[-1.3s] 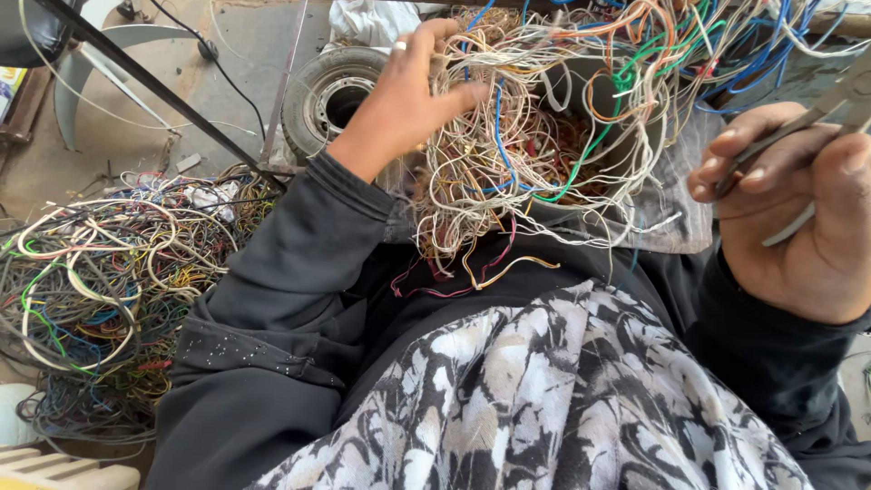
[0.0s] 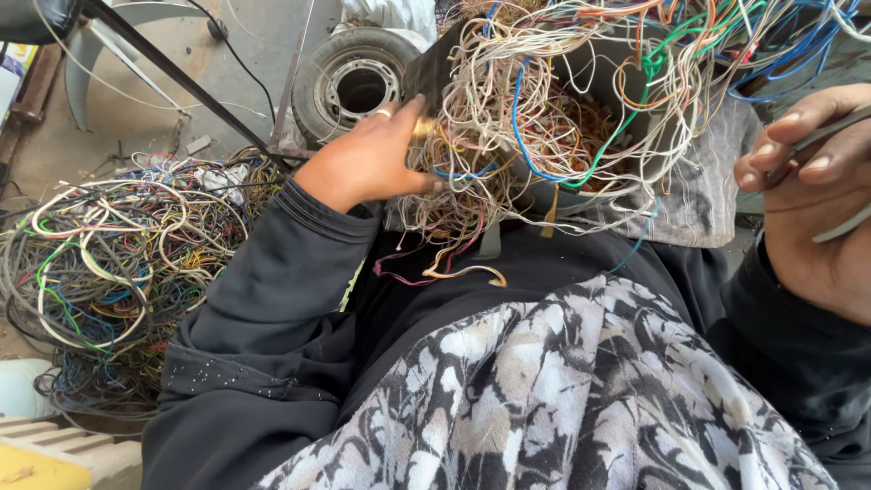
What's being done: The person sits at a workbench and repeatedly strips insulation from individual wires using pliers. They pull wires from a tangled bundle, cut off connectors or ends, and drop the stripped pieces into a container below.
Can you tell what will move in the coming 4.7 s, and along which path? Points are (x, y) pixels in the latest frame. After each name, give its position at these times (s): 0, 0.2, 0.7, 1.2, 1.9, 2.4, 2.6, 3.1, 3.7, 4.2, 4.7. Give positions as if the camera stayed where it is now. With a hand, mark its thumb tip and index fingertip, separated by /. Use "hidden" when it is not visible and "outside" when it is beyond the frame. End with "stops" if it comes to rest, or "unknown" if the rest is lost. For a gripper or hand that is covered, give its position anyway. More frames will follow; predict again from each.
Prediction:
metal pliers: (837, 143) (826, 147) (852, 97) outside outside (734, 75) (816, 61) outside outside (656, 141) (856, 51)
white wire strand: hidden hidden hidden hidden (690, 147) (630, 58) (629, 97) (672, 113) (675, 75) (665, 60) (694, 146)
left hand: (446, 189)/(427, 83) (438, 209)/(416, 141) (449, 215)/(431, 158) (654, 218)/(673, 133) (696, 112)/(698, 130) (662, 23)/(670, 31) (603, 98)/(632, 86) (575, 135)/(626, 112) (617, 70)/(626, 52) (628, 45)/(659, 30) (672, 131)/(700, 117)
right hand: (855, 126)/(765, 173) (851, 120)/(765, 166) (850, 124)/(772, 168) outside/(804, 162) outside/(840, 142) (719, 149)/(688, 134) (785, 134)/(742, 152) (839, 145)/(794, 155) (861, 162)/(797, 173) (641, 211)/(617, 212) (727, 154)/(718, 147)

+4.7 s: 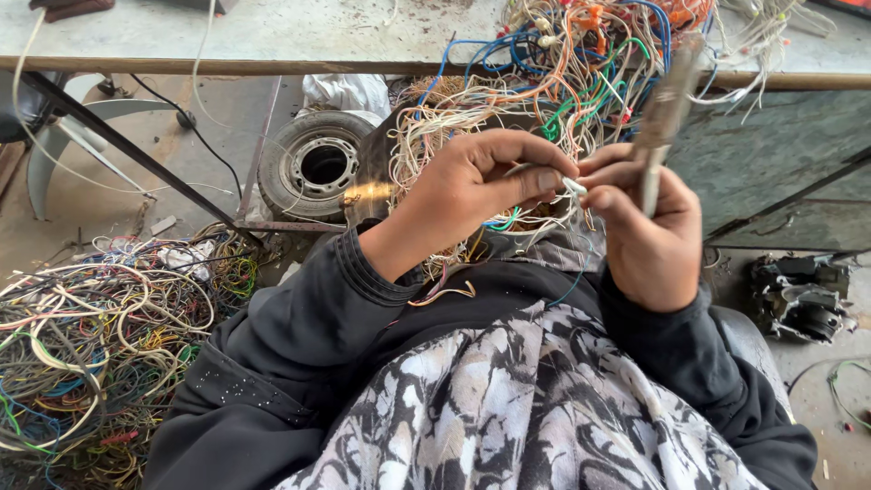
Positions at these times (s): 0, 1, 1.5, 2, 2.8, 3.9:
metal pliers: (661, 122) (638, 139) (666, 131) (661, 128) (667, 122) (548, 154)
white wire strand: (573, 189) (558, 178) (564, 181) (562, 190) (564, 191) (536, 129)
left hand: (551, 179)/(570, 168) (562, 203)/(569, 184) (553, 192)/(548, 188) (542, 195)/(564, 187) (542, 180)/(542, 211) (516, 145)/(510, 135)
right hand: (598, 195)/(594, 190) (568, 197)/(585, 186) (588, 190)/(598, 181) (589, 190)/(598, 179) (592, 184)/(599, 184) (554, 208)/(523, 181)

